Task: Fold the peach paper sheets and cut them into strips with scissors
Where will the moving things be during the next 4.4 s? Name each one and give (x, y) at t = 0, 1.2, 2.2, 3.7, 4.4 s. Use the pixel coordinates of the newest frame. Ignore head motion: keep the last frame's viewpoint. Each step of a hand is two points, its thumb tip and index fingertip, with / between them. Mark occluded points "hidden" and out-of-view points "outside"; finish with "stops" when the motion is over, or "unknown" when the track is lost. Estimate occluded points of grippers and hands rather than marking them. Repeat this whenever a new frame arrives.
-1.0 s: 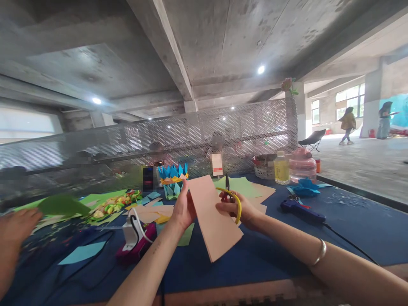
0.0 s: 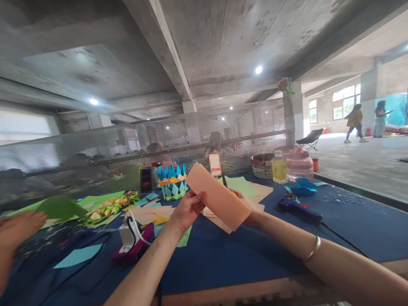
stack of peach paper strips: (217, 197) (208, 207) (196, 195) (197, 187) (179, 184)
yellow and red scissors: (237, 195) (226, 201) (225, 202) (223, 202) (218, 211)
left hand: (206, 192)/(204, 190) (198, 189)/(199, 186) (192, 188)/(191, 181) (205, 193)/(206, 189) (186, 187)/(185, 183)
right hand: (222, 198)/(219, 195) (218, 213)/(220, 202) (218, 208)/(220, 200) (212, 205)/(218, 199) (210, 209)/(212, 210)

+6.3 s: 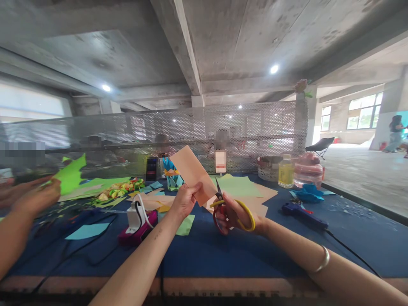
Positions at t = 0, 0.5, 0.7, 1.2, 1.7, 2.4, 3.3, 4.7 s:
stack of peach paper strips: (193, 175) (192, 174) (191, 174) (192, 173) (195, 175) (200, 176) (200, 184) (199, 187)
left hand: (202, 182)/(200, 176) (202, 181)/(199, 175) (202, 182)/(200, 176) (203, 182)/(201, 177) (205, 184)/(204, 179) (209, 188)/(209, 182) (201, 178)/(202, 177) (197, 174)/(194, 173)
right hand: (223, 191)/(217, 213) (223, 192)/(218, 213) (224, 190)/(217, 211) (226, 189)/(217, 208) (228, 188)/(226, 215) (229, 186)/(228, 213) (216, 211)/(218, 208) (218, 201)/(217, 212)

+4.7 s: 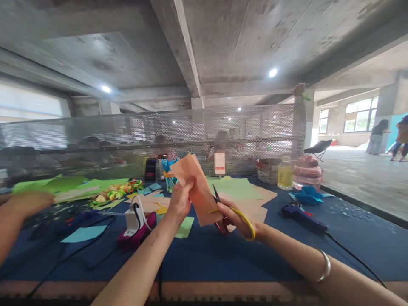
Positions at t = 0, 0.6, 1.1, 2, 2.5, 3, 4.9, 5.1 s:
stack of peach paper strips: (198, 189) (202, 192) (205, 194) (212, 202) (212, 204) (212, 210) (212, 216) (212, 215)
yellow and red scissors: (226, 212) (229, 211) (230, 209) (232, 206) (232, 205) (231, 209) (233, 204) (232, 204)
left hand: (196, 176)/(194, 174) (201, 178)/(198, 176) (205, 181)/(203, 179) (212, 186)/(212, 184) (213, 187)/(212, 187) (208, 184)/(208, 183) unknown
right hand: (217, 203)/(216, 214) (220, 201)/(214, 211) (222, 197)/(214, 206) (223, 195)/(220, 204) (223, 195)/(220, 204) (217, 210)/(216, 208) (224, 193)/(213, 193) (224, 193)/(214, 192)

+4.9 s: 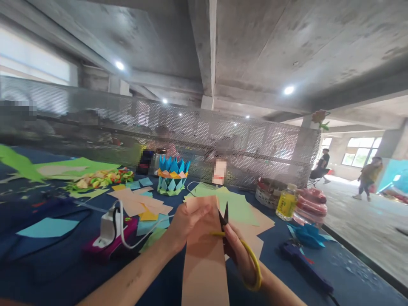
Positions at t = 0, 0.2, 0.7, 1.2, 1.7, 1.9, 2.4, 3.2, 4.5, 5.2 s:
stack of peach paper strips: (205, 251) (205, 249) (206, 250) (205, 252) (203, 253) (203, 254) (204, 250) (203, 236) (228, 211) (223, 208)
yellow and red scissors: (232, 239) (229, 236) (229, 236) (229, 234) (229, 233) (230, 234) (247, 217) (270, 236) stops
right hand: (225, 224)/(210, 217) (225, 224)/(211, 216) (225, 223)/(214, 213) (227, 222)/(213, 216) (227, 221)/(213, 220) (226, 222)/(213, 226) (244, 213)/(247, 210) unknown

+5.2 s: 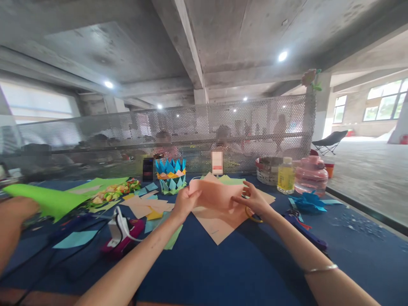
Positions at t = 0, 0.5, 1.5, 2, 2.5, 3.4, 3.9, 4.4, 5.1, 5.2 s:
stack of peach paper strips: (215, 195) (212, 210) (212, 212) (216, 211) (214, 206) (213, 206) (199, 221) stops
left hand: (204, 192)/(201, 190) (199, 209)/(197, 202) (199, 215)/(201, 208) (197, 213)/(199, 206) (190, 211)/(195, 202) (178, 212)/(182, 205) (197, 213)/(192, 211) (197, 211)/(193, 209) (190, 207)/(190, 210) (185, 212)/(186, 213)
right hand: (233, 195)/(240, 182) (231, 211)/(227, 198) (227, 206)/(231, 213) (234, 204)/(237, 205) (232, 203)/(231, 202) (231, 203)/(232, 202) (230, 210)/(229, 198) unknown

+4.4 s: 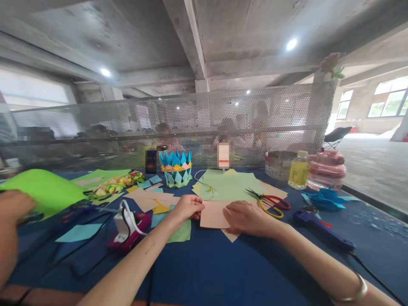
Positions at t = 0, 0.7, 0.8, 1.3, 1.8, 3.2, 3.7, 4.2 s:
single peach paper strip: hidden (223, 209) (224, 209) (226, 208) (230, 195) (229, 199) (238, 187) (238, 188)
light green paper square: (179, 231) (179, 231) (179, 231) (178, 232) (194, 199) (211, 216) (217, 201) (214, 201)
left hand: (209, 206)/(203, 204) (202, 202)/(201, 205) (196, 207)/(197, 208) (182, 223)/(184, 218) (194, 193)/(195, 193) (215, 204)/(210, 186) (217, 199)/(223, 197) (217, 200)/(220, 191)

